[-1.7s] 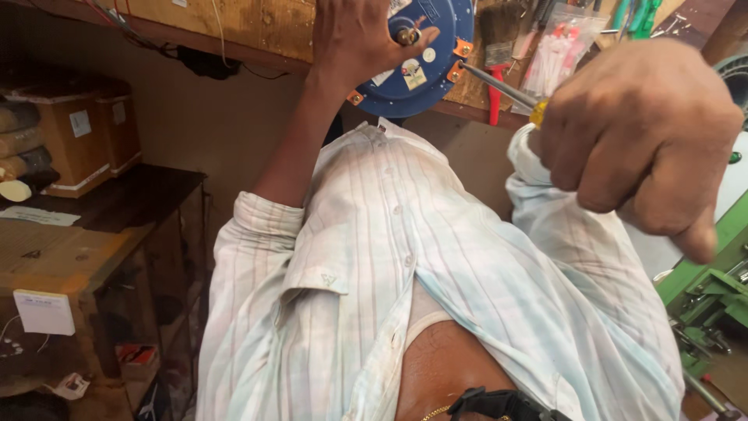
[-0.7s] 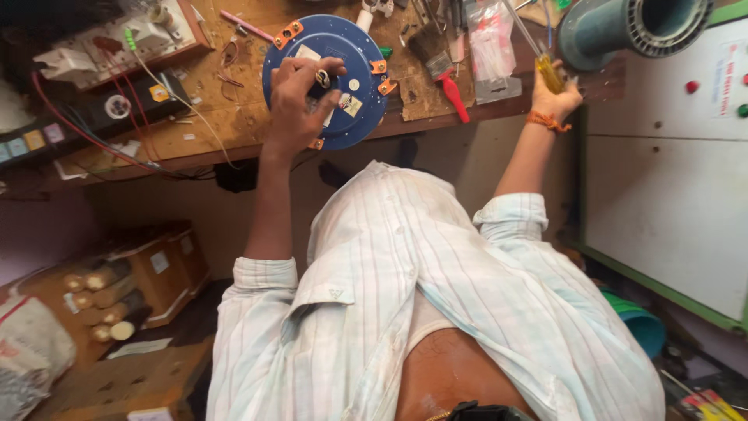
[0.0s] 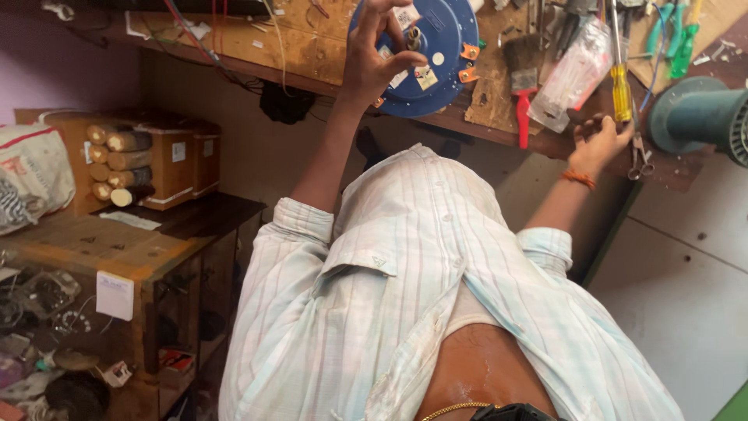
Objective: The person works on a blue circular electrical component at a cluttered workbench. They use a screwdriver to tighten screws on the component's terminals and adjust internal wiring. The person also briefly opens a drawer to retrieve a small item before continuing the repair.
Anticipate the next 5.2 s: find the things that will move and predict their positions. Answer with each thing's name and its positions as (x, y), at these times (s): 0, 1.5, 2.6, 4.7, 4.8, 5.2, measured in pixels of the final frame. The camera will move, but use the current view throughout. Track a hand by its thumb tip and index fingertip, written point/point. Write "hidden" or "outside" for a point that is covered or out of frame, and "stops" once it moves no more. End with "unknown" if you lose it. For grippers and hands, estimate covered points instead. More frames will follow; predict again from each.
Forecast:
blue fan motor: (416, 51) (411, 35) (407, 33) hidden hidden hidden
left hand: (428, 59)/(409, 4) (417, 16)/outside (370, 95)/(337, 27) (293, 49)/(351, 52) (292, 49)/(349, 50) (293, 43)/(349, 45)
right hand: (611, 113)/(624, 108) (377, 47)/(362, 13) outside unknown

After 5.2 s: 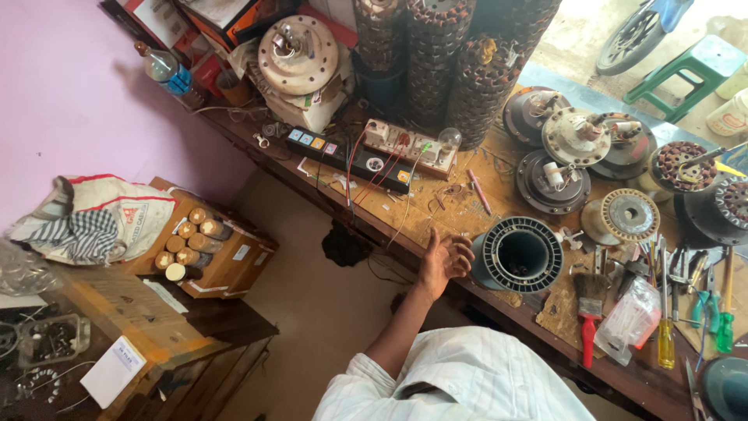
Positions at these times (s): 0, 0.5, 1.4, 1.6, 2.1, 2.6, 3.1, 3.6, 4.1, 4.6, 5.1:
blue fan motor: hidden (687, 325) (536, 261) (535, 262) (532, 260) (529, 260) (528, 260) (522, 259) (536, 260) (527, 261) (533, 263)
white cylindrical capacitor: hidden hidden hidden hidden hidden hidden hidden hidden (585, 256) (585, 256) (568, 255)
left hand: (428, 229)/(466, 244) (415, 237)/(450, 246) (396, 262)/(425, 267) (430, 261)/(457, 269) (503, 264)/(504, 269) (501, 275)/(501, 276) (503, 284)/(504, 285) (511, 281)/(513, 283) (527, 265)/(522, 248) (524, 260)/(520, 251) (527, 263)/(530, 255)
right hand: outside/(721, 303) outside/(707, 260) (544, 253)/(537, 261) (548, 253)/(536, 252) (552, 268)/(555, 254) (547, 255)/(556, 254) (559, 266)/(565, 266) (539, 261)/(547, 256) (539, 267)/(551, 265) (554, 276)/(563, 275) (595, 278)/(598, 280)

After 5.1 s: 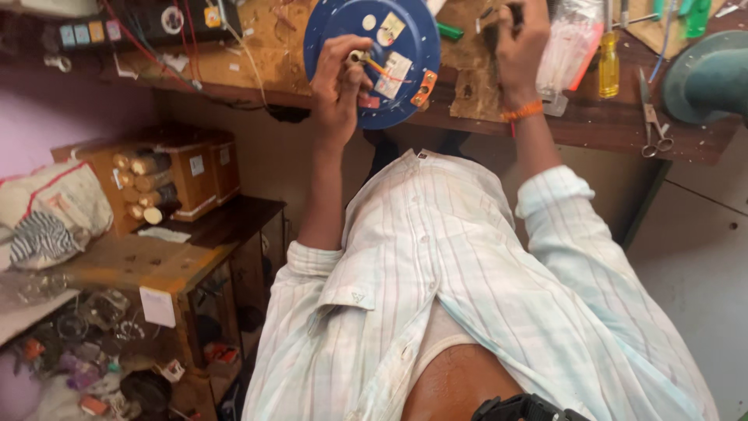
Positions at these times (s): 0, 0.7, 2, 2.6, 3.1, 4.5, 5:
bracket with white ring and terminal block: hidden outside outside (473, 12) (481, 15) (663, 17) (530, 40)
left hand: (361, 64)/(366, 47) (312, 71)/(334, 58) (447, 127)/(456, 122) (455, 126)/(465, 118) (454, 127)/(460, 116) (512, 45)/outside (512, 58)/(508, 18)
right hand: (503, 8)/(508, 8) outside outside (481, 10)/(477, 18) (492, 13)/(482, 18) (653, 31)/(653, 20) (521, 47)/(517, 37)

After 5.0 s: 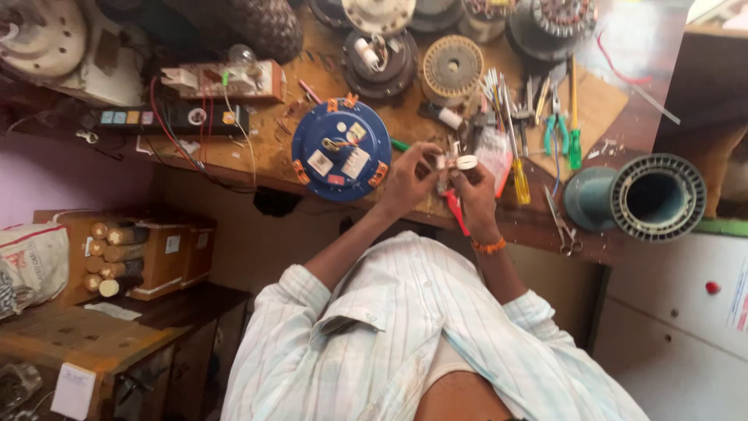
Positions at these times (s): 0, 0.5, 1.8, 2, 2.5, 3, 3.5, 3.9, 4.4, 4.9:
small green-handled screwdriver: (399, 145) hidden hidden hidden hidden hidden hidden hidden (410, 153) (421, 143)
bracket with white ring and terminal block: (458, 164) (441, 177) (337, 175) (336, 172) (340, 156) (349, 156) (350, 158) (346, 159) (344, 154) (350, 148)
left hand: (445, 174)/(440, 148) (422, 183)/(431, 163) (341, 187)/(328, 169) (342, 181)/(328, 165) (354, 163)/(341, 147) (357, 164)/(341, 140) (351, 163)/(349, 139) (347, 160)/(338, 143) (347, 159)/(332, 142) (355, 155)/(333, 139)
right hand: (453, 168)/(451, 162) (449, 176)/(442, 171) (346, 150)/(349, 136) (347, 150)/(344, 138) (352, 150)/(340, 141) (373, 153)/(369, 150) (406, 159)/(404, 160) (436, 165)/(431, 168) (412, 154)/(413, 148) (415, 143)/(420, 137)

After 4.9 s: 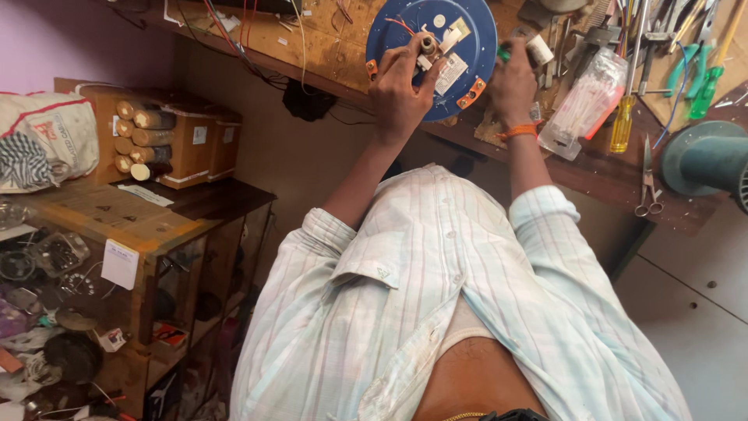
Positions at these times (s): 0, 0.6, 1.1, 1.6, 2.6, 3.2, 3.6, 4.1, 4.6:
small green-handled screwdriver: (504, 54) (573, 70) (561, 81) (546, 86) (511, 57) (496, 65) (496, 64) (495, 69) (500, 58)
right hand: (499, 53)/(507, 46) (584, 75)/(581, 67) (577, 74)/(602, 62) (549, 83)/(585, 60) (522, 59)/(546, 41) (501, 61)/(522, 60) (497, 61)/(520, 61) (494, 68)/(520, 64) (491, 55)/(541, 22)

